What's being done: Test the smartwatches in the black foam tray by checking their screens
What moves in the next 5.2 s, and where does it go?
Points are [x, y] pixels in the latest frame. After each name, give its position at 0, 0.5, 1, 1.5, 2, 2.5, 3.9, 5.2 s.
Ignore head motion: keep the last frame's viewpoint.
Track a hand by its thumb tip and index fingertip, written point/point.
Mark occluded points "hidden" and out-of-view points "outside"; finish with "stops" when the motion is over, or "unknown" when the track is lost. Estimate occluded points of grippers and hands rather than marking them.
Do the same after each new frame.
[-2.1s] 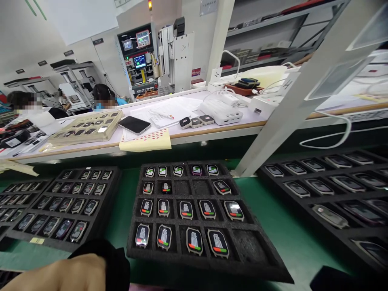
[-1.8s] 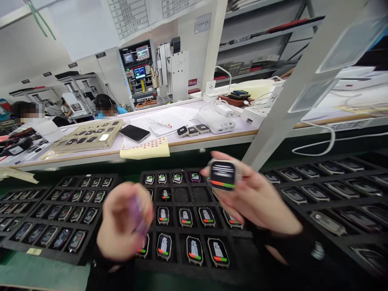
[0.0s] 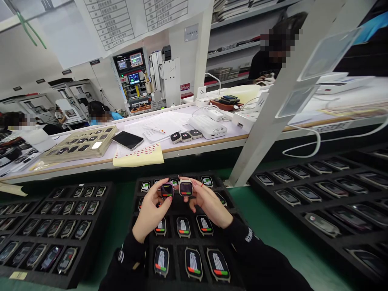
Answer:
purple-cased smartwatch: [167, 190] [165, 190] [165, 192] [167, 193] [168, 194] [180, 203] [177, 204] [177, 204]
silver-cased smartwatch: [186, 188] [184, 187] [184, 189] [184, 189] [185, 189] [196, 201] stops
silver-cased smartwatch: [145, 187] [145, 187] [145, 187] [145, 187] [145, 187] [145, 187] [145, 187] [162, 213]
silver-cased smartwatch: [207, 182] [207, 182] [207, 182] [207, 182] [207, 182] [207, 182] [205, 181] [171, 220]
left hand: [171, 196]/[168, 180] [171, 195]/[167, 179] [167, 191]/[167, 182] [172, 196]/[171, 183] [175, 200]/[171, 183] [187, 211]/[181, 193] [150, 183]/[150, 182] [159, 216]/[170, 205]
right hand: [191, 182]/[179, 178] [184, 192]/[178, 177] [185, 189]/[178, 178] [185, 191]/[177, 178] [185, 193]/[179, 181] [194, 189]/[192, 194] [201, 174]/[203, 176] [173, 217]/[174, 210]

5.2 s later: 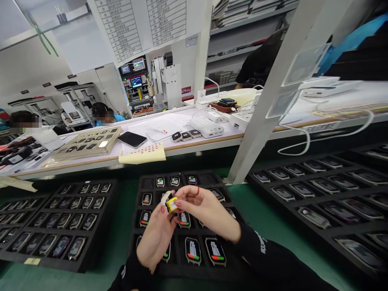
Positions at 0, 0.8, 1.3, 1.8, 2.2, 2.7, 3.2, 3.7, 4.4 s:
silver-cased smartwatch: [166, 198] [166, 211] [170, 209] [175, 204] [167, 202] [166, 209] [166, 207] [169, 204] [172, 204]
silver-cased smartwatch: [173, 205] [211, 204] [212, 204] [198, 188] [184, 199] [178, 207] [185, 200] stops
left hand: [162, 203]/[172, 195] [173, 224]/[166, 197] [177, 220]/[172, 197] [181, 212]/[175, 193] [171, 204]/[170, 192] [173, 207]/[178, 200] [167, 201]/[171, 198] [169, 201]/[171, 196] [170, 202]/[173, 195]
right hand: [175, 202]/[176, 198] [209, 196]/[205, 190] [210, 211]/[207, 200] [190, 196]/[195, 183] [180, 211]/[180, 194] [179, 215]/[168, 199] [180, 210]/[179, 192] [184, 195]/[180, 197] [183, 200]/[179, 197]

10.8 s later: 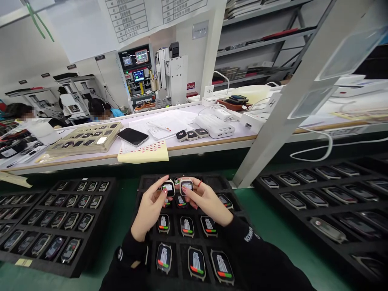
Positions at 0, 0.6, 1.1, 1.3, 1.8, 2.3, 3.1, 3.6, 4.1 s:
silver-cased smartwatch: [168, 188] [167, 187] [166, 186] [166, 186] [164, 188] [166, 188] [164, 189] [146, 182] [149, 183]
silver-cased smartwatch: [187, 188] [186, 187] [186, 186] [185, 187] [184, 186] [185, 187] [184, 187] [206, 179] [212, 180]
left hand: [169, 189]/[168, 176] [167, 193]/[167, 176] [170, 192]/[167, 176] [171, 193]/[167, 177] [170, 191]/[166, 178] [170, 190]/[169, 178] [169, 189]/[167, 180] [151, 189]/[148, 175] [152, 184]/[151, 178]
right hand: [182, 187]/[178, 181] [193, 177]/[179, 178] [192, 177]/[178, 178] [192, 178]/[178, 178] [184, 191]/[178, 176] [184, 190]/[178, 178] [183, 191]/[178, 179] [203, 189]/[199, 170] [210, 186]/[207, 179]

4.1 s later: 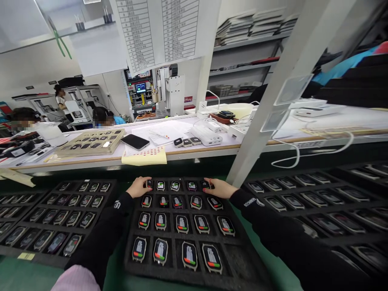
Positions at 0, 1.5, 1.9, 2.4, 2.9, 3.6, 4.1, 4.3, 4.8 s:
silver-cased smartwatch: [161, 185] [169, 186] [174, 190] [166, 184] [163, 187] [166, 191] [171, 193] stops
purple-cased smartwatch: [192, 185] [192, 185] [192, 185] [192, 185] [192, 185] [189, 180] [185, 193] stops
left hand: [152, 185]/[151, 180] [167, 187]/[176, 187] [177, 197]/[178, 184] [170, 190]/[170, 178] [169, 192]/[164, 176] [172, 198]/[167, 181] [169, 192]/[171, 185] stops
right hand: [204, 189]/[202, 183] [181, 188]/[173, 184] [180, 192]/[177, 190] [197, 169]/[192, 169] [189, 179]/[191, 181] [187, 170]/[186, 178] [183, 188]/[179, 188] [184, 190]/[179, 186] [182, 192]/[178, 188]

